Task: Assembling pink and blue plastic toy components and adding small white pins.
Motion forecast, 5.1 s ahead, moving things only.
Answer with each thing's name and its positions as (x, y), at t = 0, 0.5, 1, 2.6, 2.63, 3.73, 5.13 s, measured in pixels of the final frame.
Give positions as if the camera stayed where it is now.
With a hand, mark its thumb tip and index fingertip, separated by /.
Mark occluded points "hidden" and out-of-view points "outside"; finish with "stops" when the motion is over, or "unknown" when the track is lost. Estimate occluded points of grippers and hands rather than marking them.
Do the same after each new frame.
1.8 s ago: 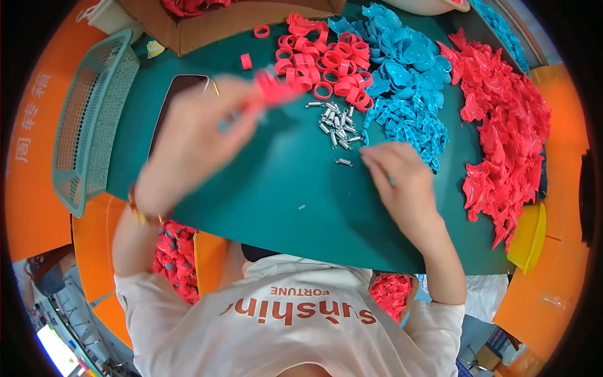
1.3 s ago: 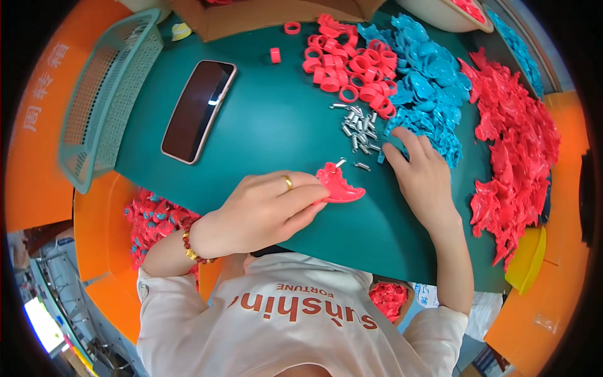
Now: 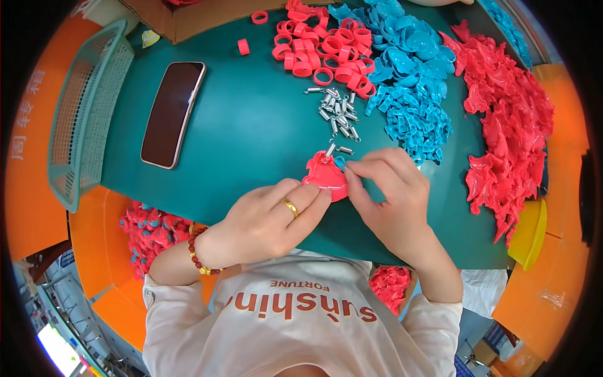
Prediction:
small blue toothed insert: (340, 162) (343, 168) (347, 171) (338, 214) (338, 213) (339, 208) (344, 203)
blue curved cover: hidden hidden hidden (385, 134) (379, 140) (334, 168) (331, 158)
left hand: (303, 207)/(325, 192) (306, 212)/(331, 194) (306, 218)/(329, 198) (327, 207)/(333, 157) (326, 208)/(332, 158) (323, 214)/(306, 166) (326, 205)/(301, 161)
right hand: (354, 175)/(356, 169) (356, 181)/(359, 176) (360, 183)/(362, 179) (386, 140)/(387, 120) (383, 144)/(384, 127) (363, 175)/(364, 172) (363, 169)/(360, 163)

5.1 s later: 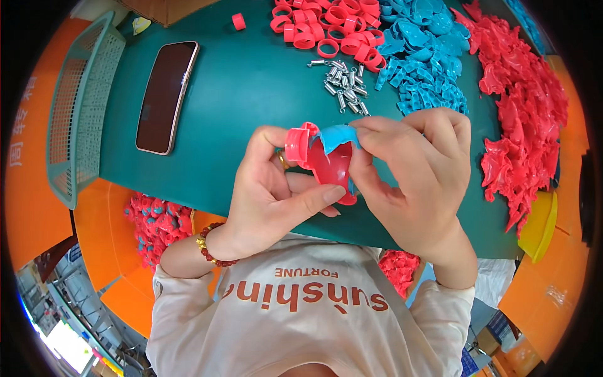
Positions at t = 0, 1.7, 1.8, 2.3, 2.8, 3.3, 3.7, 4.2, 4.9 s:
pink toy shell with spring: (326, 164) (331, 198) (333, 196) (333, 190) (317, 189) (319, 193) (318, 185) (319, 186) (338, 187)
small blue toothed insert: (352, 187) (352, 177) (353, 174) (350, 166) (348, 168) (347, 171) (346, 159) hidden hidden
blue curved cover: (337, 137) (296, 190) (296, 189) (302, 188) (314, 213) (324, 221) (330, 206) (338, 199) (356, 198)
pink toy shell half: hidden (373, 161) (374, 163) (369, 160) (356, 203) (355, 202) (356, 188) (362, 193) (378, 204)
left hand: (332, 190)/(304, 141) (273, 180)/(327, 153) (276, 189)/(327, 156) (285, 179)/(320, 154) (316, 231)/(316, 170) (321, 238)/(320, 183) (326, 244)/(316, 175) (317, 255)/(327, 153) (319, 251)/(347, 163)
right hand: (374, 149)/(371, 142) (370, 216)/(396, 148) (361, 218)/(390, 144) (361, 194)/(386, 131) (342, 246)/(364, 131) (346, 258)/(356, 132) (345, 250)/(351, 135) (353, 243)/(344, 145) (357, 256)/(355, 163)

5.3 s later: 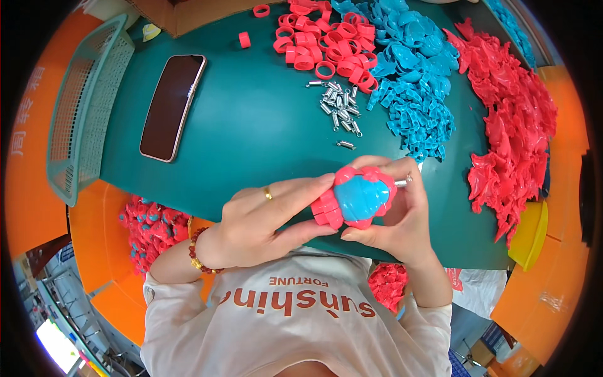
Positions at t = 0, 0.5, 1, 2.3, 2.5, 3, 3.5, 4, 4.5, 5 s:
pink toy shell with spring: (347, 177) (362, 172) (372, 148) (360, 166) (363, 163) (349, 204) (306, 203) hidden hidden hidden
small blue toothed insert: hidden hidden hidden hidden hidden (362, 217) (320, 216) hidden hidden hidden
blue curved cover: (361, 198) (368, 189) (380, 172) (364, 192) (369, 188) (312, 209) (271, 207) hidden hidden hidden
pink toy shell half: (369, 220) (373, 207) (380, 196) (362, 216) (366, 211) (340, 226) (299, 222) hidden hidden hidden
pink plastic ring: hidden hidden (331, 124) (320, 177) (330, 174) hidden hidden hidden hidden hidden
left hand: (324, 234)/(329, 180) (291, 85)/(291, 61) (328, 120)/(331, 102) (306, 210)/(311, 144) (347, 245)/(325, 150) (331, 247)/(349, 191) (295, 233)/(301, 185) (175, 244)/(176, 224) outside outside
right hand: (340, 248)/(369, 174) (348, 223)/(365, 165) (344, 211)/(382, 140) (325, 223)/(366, 155) (330, 215)/(370, 151) (334, 241)/(345, 188) (318, 232)/(309, 191) (344, 210)/(332, 192) (352, 206)/(342, 193) (352, 202)/(345, 190)

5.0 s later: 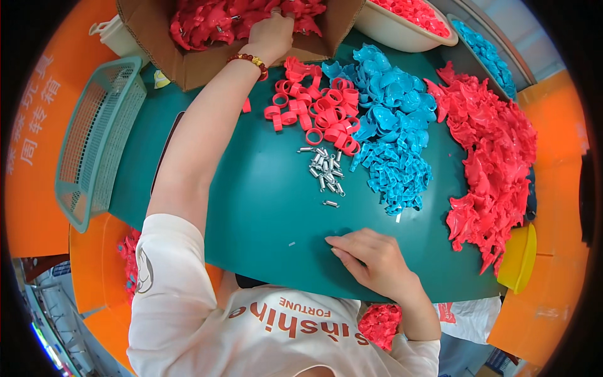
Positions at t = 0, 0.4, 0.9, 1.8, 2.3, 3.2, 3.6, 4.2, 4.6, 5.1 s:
pink toy shell with spring: hidden (309, 42) (329, 213) (320, 219) (316, 225) (320, 228) (326, 236) (306, 231) (291, 226) (301, 229)
small blue toothed insert: hidden hidden hidden hidden (355, 181) (338, 219) (340, 229) (325, 238) (307, 238) (314, 244)
left hand: (289, 32)/(287, 17) (291, 62)/(294, 50) (295, 218)/(311, 220) (290, 240)/(314, 227) (289, 241)/(305, 233) (298, 255)/(318, 243) (299, 259)/(319, 252) (301, 246)/(307, 203) (280, 225)/(294, 196) (292, 228)/(308, 202)
right hand: (340, 251)/(333, 241) (346, 251)/(341, 240) (340, 234)/(351, 191) (377, 177)/(374, 164) (359, 196)/(358, 180) (346, 230)/(348, 223) (342, 242)/(339, 234) (327, 244)/(317, 246) (341, 207)/(343, 199) (373, 150)/(369, 138)

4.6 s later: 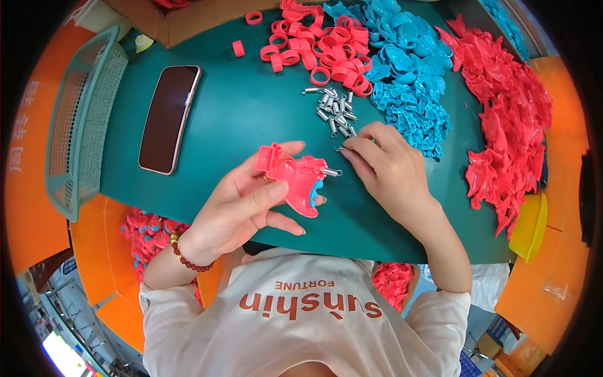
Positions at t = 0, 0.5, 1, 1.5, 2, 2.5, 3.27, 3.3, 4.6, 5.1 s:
pink toy shell with spring: (296, 179) (308, 182) (301, 178) (308, 178) (311, 186) (304, 179) (309, 177) (311, 177) (319, 182) (332, 213)
small blue toothed insert: (316, 192) (323, 198) (313, 195) (319, 195) (324, 207) (317, 196) (322, 195) (323, 197) (337, 204) (344, 204)
small blue toothed insert: hidden hidden hidden hidden (356, 152) (369, 141) stops
blue curved cover: hidden hidden hidden hidden hidden hidden hidden hidden (331, 163) (317, 195)
left hand: (282, 178)/(296, 144) (296, 181)/(313, 151) (287, 171)/(303, 149) (296, 174)/(309, 148) (302, 186)/(316, 151) (294, 180)/(307, 150) (293, 177)/(308, 150) (294, 178)/(309, 149) (316, 196)/(319, 151) (295, 176)/(327, 172)
right hand: (352, 155)/(353, 146) (384, 91)/(378, 78) (460, 85)/(459, 78) (414, 107)/(414, 95) (370, 158)/(373, 147) (441, 106)/(441, 95) (408, 57)/(414, 50) (408, 58)/(414, 50) (359, 175)/(355, 166) (343, 187)/(339, 175)

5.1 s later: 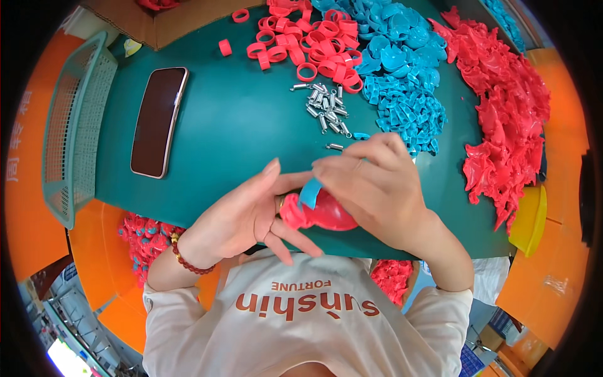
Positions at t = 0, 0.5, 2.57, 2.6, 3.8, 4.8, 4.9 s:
pink toy shell with spring: (325, 211) (323, 207) (328, 201) (328, 202) (337, 264) (327, 215) (331, 234)
small blue toothed insert: (338, 202) (345, 202) (343, 180) (343, 181) (351, 256) (347, 201) (350, 220)
blue curved cover: (310, 192) (306, 189) (303, 194) (303, 194) (320, 254) (309, 199) (313, 218)
pink toy shell half: hidden hidden (453, 170) (453, 170) (362, 239) (369, 190) (366, 204)
left hand: (285, 173)/(320, 169) (282, 179)/(318, 189) (286, 191)/(320, 172) (288, 192)/(321, 172) (310, 248)/(336, 235) (292, 192)/(328, 186) (299, 206)/(331, 197)
right hand: (337, 184)/(332, 172) (342, 189)/(335, 145) (448, 179)/(467, 158) (448, 177)/(468, 157) (355, 268)/(347, 211) (367, 216)/(372, 158) (364, 228)/(364, 161)

